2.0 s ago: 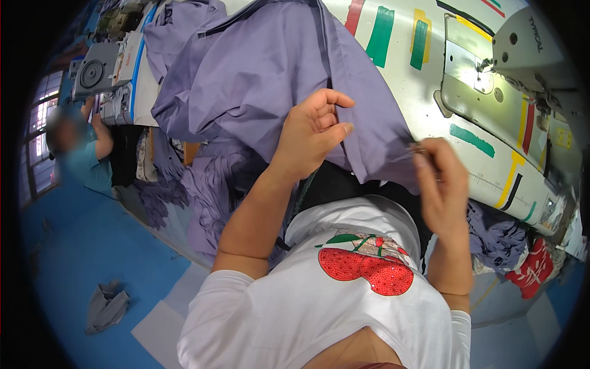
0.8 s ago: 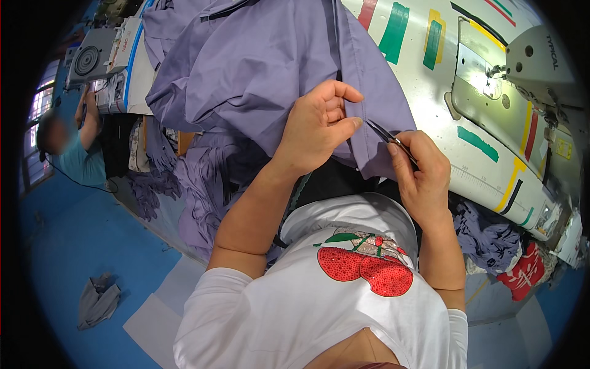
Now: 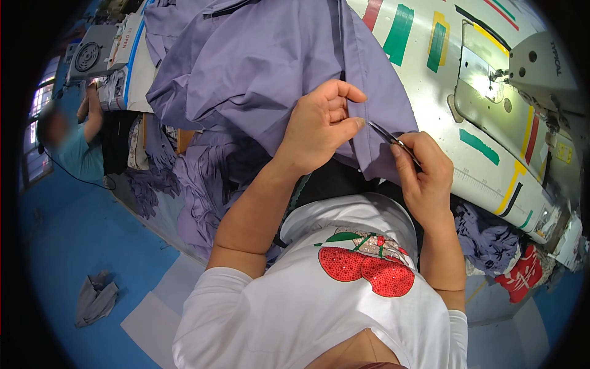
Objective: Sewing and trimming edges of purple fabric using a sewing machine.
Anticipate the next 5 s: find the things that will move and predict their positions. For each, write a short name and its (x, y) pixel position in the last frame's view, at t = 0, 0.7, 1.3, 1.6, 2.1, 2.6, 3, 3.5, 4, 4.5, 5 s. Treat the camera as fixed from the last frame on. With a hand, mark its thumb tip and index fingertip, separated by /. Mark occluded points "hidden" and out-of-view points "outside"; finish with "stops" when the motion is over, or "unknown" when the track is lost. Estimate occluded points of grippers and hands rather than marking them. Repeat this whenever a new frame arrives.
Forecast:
purple garment: (272, 74) (310, 56) (293, 63) (274, 69) (271, 69) (273, 71) (273, 72) (272, 72) (269, 67) stops
black thread snips: (396, 141) (523, 155) (532, 158) stops
black-handled awl: hidden (554, 167) (547, 178) (527, 169) (424, 139) (423, 140) (422, 140) (422, 140) (405, 125) (423, 141) (418, 140)
left hand: (364, 125)/(361, 101) (350, 114)/(345, 96) (360, 120)/(358, 97) (359, 122)/(359, 103) (361, 119)/(345, 88) (364, 118)/(345, 88) unknown
right hand: (397, 148)/(400, 147) (526, 170)/(534, 167) (547, 192)/(552, 175) (522, 196)/(521, 192) (416, 142)/(430, 139) (416, 144)/(430, 140) (415, 144)/(429, 139) (415, 144)/(428, 140) (402, 127)/(414, 132) (416, 143)/(430, 143) unknown

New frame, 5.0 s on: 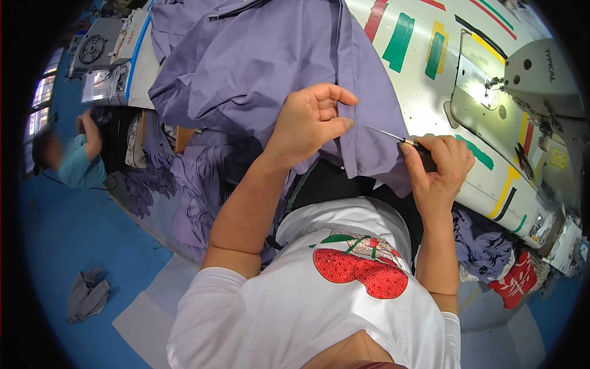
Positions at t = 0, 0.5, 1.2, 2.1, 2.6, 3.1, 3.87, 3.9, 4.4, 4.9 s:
black-handled awl: (412, 142) (408, 142) (408, 142) (415, 125) (408, 151) (406, 150) (404, 149) (404, 148) (408, 143) (408, 146)

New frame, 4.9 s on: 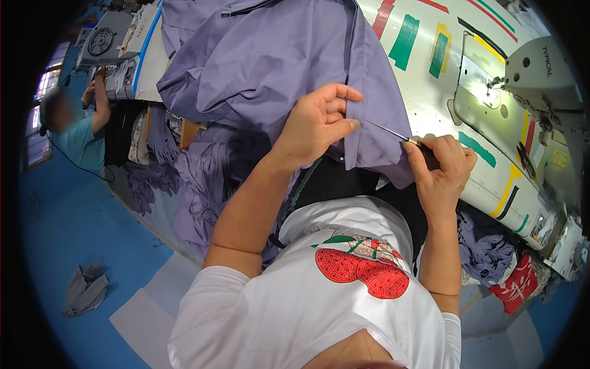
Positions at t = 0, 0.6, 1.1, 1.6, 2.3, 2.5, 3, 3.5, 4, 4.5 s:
black-handled awl: (413, 142) (408, 140) (379, 127) (390, 104) (420, 163) (416, 159) stops
left hand: (354, 126)/(359, 100) (356, 126)/(360, 102) (356, 125)/(360, 101) (360, 126)/(373, 113) (363, 133)/(370, 114) (369, 131)/(375, 109) stops
right hand: (406, 145)/(422, 148) (401, 142)/(418, 145) (379, 135)/(387, 123) (369, 127)/(373, 134) (416, 173)/(422, 163) (418, 167)/(423, 161) (416, 168)/(423, 165) (416, 168)/(422, 164) (415, 168)/(422, 164) (411, 162)/(418, 165)

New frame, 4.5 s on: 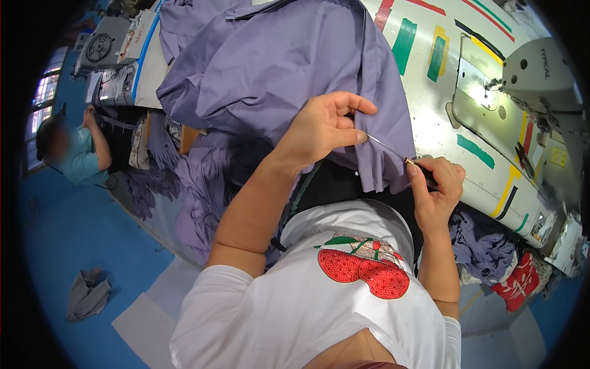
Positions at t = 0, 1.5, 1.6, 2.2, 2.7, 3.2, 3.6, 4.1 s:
black-handled awl: (411, 163) (422, 149) (422, 147) (381, 137) (492, 142) (513, 138) stops
left hand: (365, 137)/(371, 113) (358, 133)/(365, 108) (356, 134)/(364, 109) (358, 132)/(361, 102) (358, 112)/(349, 89) (378, 68)/(366, 55) (371, 59)/(365, 48) (365, 67)/(362, 55)
right hand: (410, 165)/(417, 168) (404, 156)/(411, 157) (410, 154)/(414, 156) (381, 141)/(384, 127) (484, 149)/(494, 144) (378, 130)/(377, 101) (367, 143)/(372, 114) (379, 91)/(382, 80)

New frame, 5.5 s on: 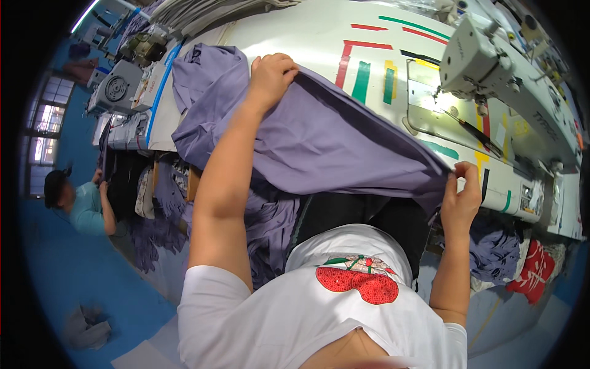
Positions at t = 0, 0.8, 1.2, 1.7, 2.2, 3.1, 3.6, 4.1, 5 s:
purple garment: (300, 134) (401, 195) (454, 310) (386, 233) (388, 211) (316, 191) (354, 172) (381, 158) (392, 171)
black-handled awl: (472, 131) (472, 131) (472, 131) (472, 131) (494, 131) (502, 134) stops
left hand: (294, 72)/(294, 61) (464, 308)/(473, 302) (415, 308)/(424, 303) (385, 155)/(381, 124) (369, 115)/(372, 118) (289, 36)/(302, 16) (395, 103)/(400, 94) (406, 119)/(416, 116) (412, 137)/(429, 129)
right hand: (453, 175)/(456, 169) (553, 303)/(559, 292) unknown

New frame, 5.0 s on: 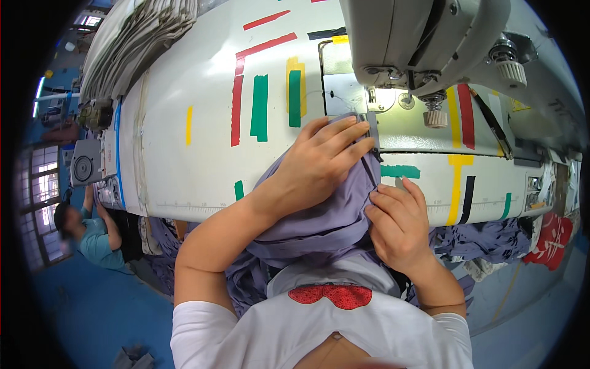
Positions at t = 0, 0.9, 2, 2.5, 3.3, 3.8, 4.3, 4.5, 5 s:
purple garment: (318, 217) (312, 198) (285, 197) (295, 203) (279, 194) (302, 215) (290, 214) (289, 221) (283, 210)
left hand: (346, 157)/(367, 141) (355, 134)/(372, 119) (213, 98)/(216, 91) (348, 130)/(367, 119) (367, 228)/(366, 221) (346, 163)/(352, 141) (359, 187)/(366, 133) (360, 201)/(364, 135) (353, 208)/(361, 154)
right hand: (374, 221)/(371, 209) (374, 203)/(371, 189) (343, 282)/(338, 278) (384, 131)/(389, 118) (383, 125)/(378, 116) (391, 145)/(385, 136) (379, 122)/(375, 112) (377, 135)/(372, 124) (380, 158)/(377, 148)

